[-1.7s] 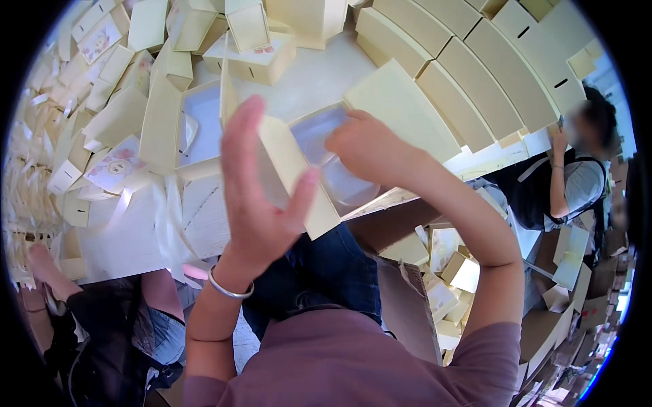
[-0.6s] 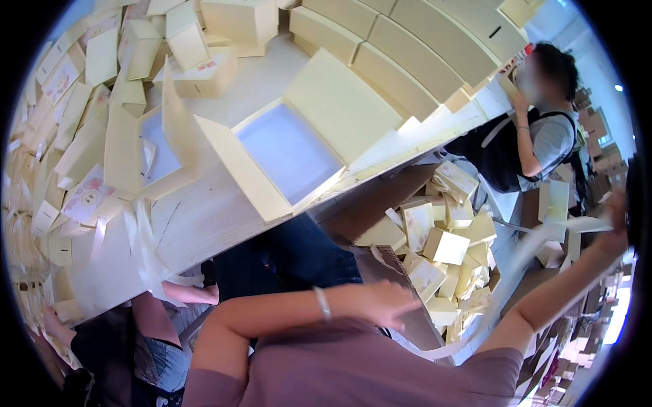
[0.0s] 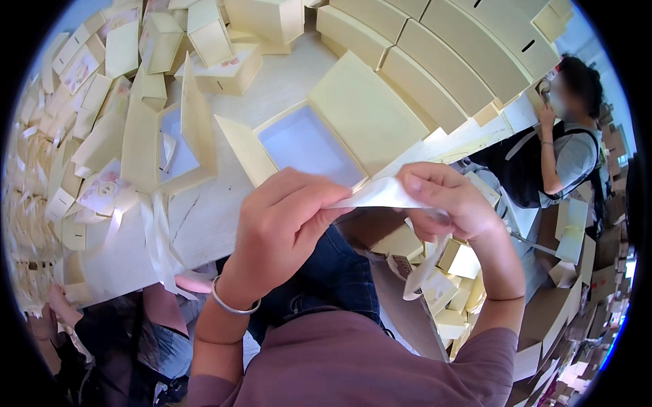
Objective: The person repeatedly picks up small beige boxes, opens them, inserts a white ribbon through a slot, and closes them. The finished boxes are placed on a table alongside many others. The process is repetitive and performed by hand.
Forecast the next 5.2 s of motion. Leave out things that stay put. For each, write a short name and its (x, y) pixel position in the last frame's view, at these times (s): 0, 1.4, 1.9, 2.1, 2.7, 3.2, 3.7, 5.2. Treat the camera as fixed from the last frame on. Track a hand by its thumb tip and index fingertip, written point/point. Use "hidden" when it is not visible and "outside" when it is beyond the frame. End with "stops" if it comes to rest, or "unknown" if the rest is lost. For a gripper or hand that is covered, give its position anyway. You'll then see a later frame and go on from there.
white satin ribbon: (382, 193) (341, 189) (337, 189) (338, 187) (381, 119) (372, 172) (363, 182) (325, 165)
left hand: (331, 198)/(338, 191) (257, 196)/(199, 152) (264, 185)/(254, 159) (271, 174)/(266, 155) (223, 175)/(230, 176) (201, 168)/(206, 169) (234, 159)/(239, 163) (304, 178)/(301, 157)
right hand: (414, 180)/(399, 205) (298, 145)/(297, 149) (278, 157)/(277, 161) (283, 156)/(267, 155) (567, 97)/(556, 78) (486, 91)/(475, 45) (384, 177)/(368, 137) (354, 176)/(339, 150)

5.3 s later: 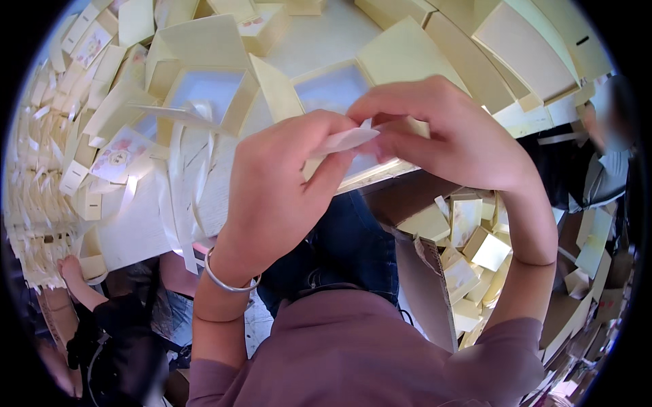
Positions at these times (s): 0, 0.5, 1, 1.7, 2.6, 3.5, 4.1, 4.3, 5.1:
beige gift box: (334, 102) (328, 121) (324, 122) (324, 122) (347, 125) (121, 236) (114, 214) stops
white satin ribbon: (348, 139) (319, 120) (320, 118) (314, 116) (203, 199) (175, 296) (146, 255) stops
beige gift box: outside outside outside outside outside outside outside outside (313, 156)
left hand: (341, 148)/(347, 128) (291, 190)/(286, 172) (294, 190)/(290, 166) (297, 192)/(293, 167) (118, 239)/(114, 225) (181, 324)/(181, 323) (244, 275)/(245, 273) (239, 266)/(240, 265) (276, 187)/(243, 149)
right hand: (374, 144)/(368, 129) (358, 143)/(364, 148) (351, 148)/(352, 150) (349, 156)/(348, 163) (352, 202)/(386, 176) (156, 249)/(153, 242) outside outside (344, 241)/(336, 203)

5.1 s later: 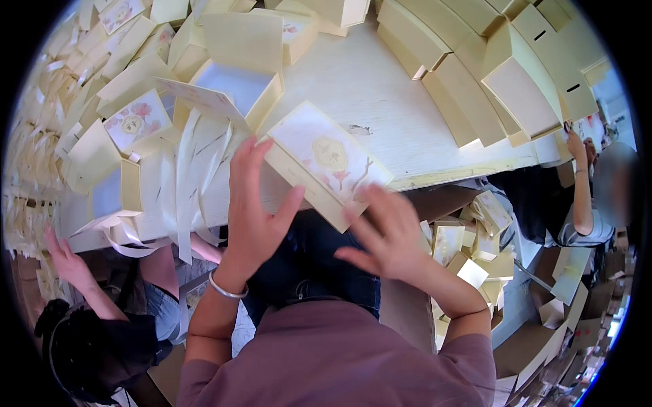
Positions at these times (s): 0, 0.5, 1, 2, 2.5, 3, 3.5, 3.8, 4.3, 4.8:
beige gift box: (328, 163) (334, 164) (340, 149) (334, 167) (347, 158) (357, 155) (357, 155) (357, 155) (357, 155) (346, 165)
white satin ribbon: hidden hidden hidden (323, 148) (331, 135) (469, 129) (558, 282) (474, 232) (401, 244) (337, 118)
left hand: (292, 186)/(269, 144) (304, 201)/(283, 157) (324, 165)/(320, 127) (261, 183)/(268, 164) (292, 167)/(281, 136) (372, 135)/(380, 134) (435, 260)/(436, 271) (342, 237)/(353, 228) (360, 269)/(383, 250) (312, 165)/(250, 96)
right hand: (348, 244)/(348, 205) (396, 148)/(400, 128) (363, 106)/(361, 101) (412, 94)/(404, 90) (361, 155)/(362, 154) (530, 115)/(490, 34) unknown

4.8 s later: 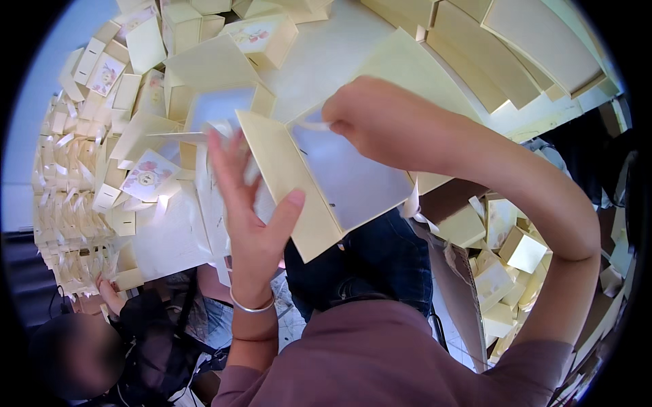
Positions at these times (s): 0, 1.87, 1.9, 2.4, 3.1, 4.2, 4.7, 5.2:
beige gift box: (346, 173) (338, 153) (338, 153) (338, 153) (338, 153) (338, 145) stops
white satin ribbon: (318, 126) (410, 115) (422, 110) (323, 151) (324, 174) (332, 128) (332, 128) (336, 131)
left hand: (296, 190)/(220, 134) (257, 154)/(275, 142) (256, 153)/(274, 141) (162, 241)/(165, 236) (264, 168)/(259, 159) (319, 208)/(315, 193) (319, 208)/(316, 193) (321, 202)/(318, 186)

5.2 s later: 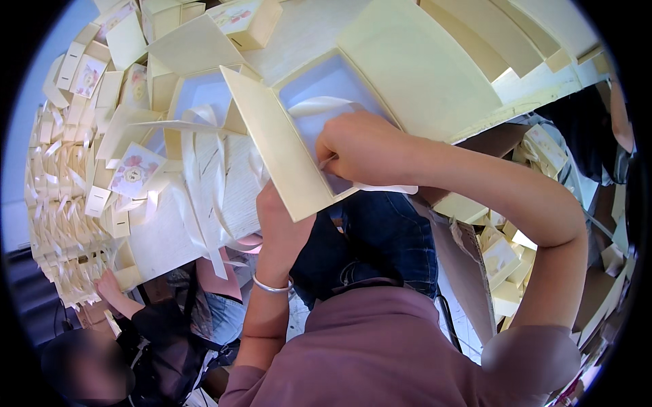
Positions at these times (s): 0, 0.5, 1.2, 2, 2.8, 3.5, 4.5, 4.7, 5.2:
beige gift box: (331, 122) (327, 122) (164, 272) (109, 264) (109, 264) (109, 264) hidden hidden hidden
white satin ribbon: (326, 108) (331, 137) (238, 313) (161, 273) (161, 273) hidden hidden hidden hidden
beige gift box: outside outside outside outside (328, 2) (324, 106) (328, 145) (337, 146) (339, 142)
left hand: (315, 184)/(310, 168) (292, 195)/(284, 183) (209, 324)/(215, 328) (240, 280)/(227, 275) outside (354, 159)/(338, 119) (250, 148)/(259, 114) (246, 170)/(258, 140) (235, 146)/(254, 132)
right hand: (332, 166)/(330, 164) (345, 198)/(346, 176) (274, 267)/(251, 271) outside (393, 61)/(371, 10) (386, 163)/(379, 129) (374, 197)/(386, 154) (410, 152)/(397, 118) (492, 116)/(511, 63)

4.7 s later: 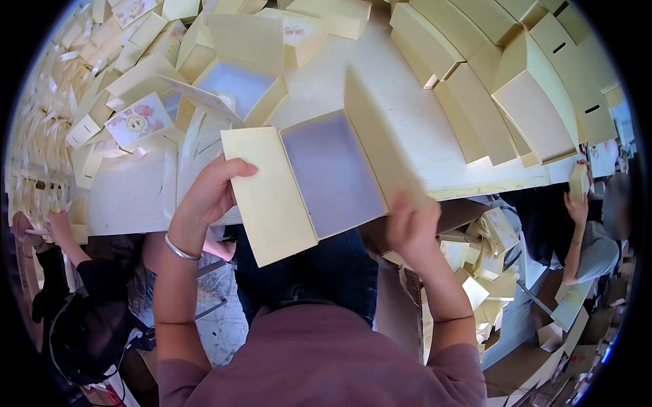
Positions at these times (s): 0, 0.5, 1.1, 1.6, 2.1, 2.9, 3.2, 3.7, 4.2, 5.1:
beige gift box: (331, 175) (332, 173) (356, 146) (383, 69) stops
beige gift box with ribbon: (234, 84) (234, 84) (234, 84) (231, 84) (215, 129) (221, 124) (218, 120) (213, 195) (130, 224) (109, 188)
beige gift box: (196, 49) (196, 49) (196, 49) (196, 49) (196, 49) (192, 43) (178, 8) (311, 37) (328, 155) (264, 168)
left hand: (252, 166)/(267, 144) (252, 141)/(266, 136) (273, 180)/(278, 136) (223, 128)/(231, 110) (186, 205)/(189, 196) (275, 214)/(265, 179) (263, 189)/(241, 149) (232, 253)/(226, 250) (149, 262)/(149, 263) (243, 179)/(255, 128)
right hand: (391, 198)/(389, 170) (463, 187)/(491, 154) (336, 217)/(342, 198) (368, 110)/(372, 103) (294, 90)/(289, 72) (194, 48)/(218, 49) outside (443, 67)/(395, 50) (404, 156)/(370, 159) (340, 205)/(315, 191)

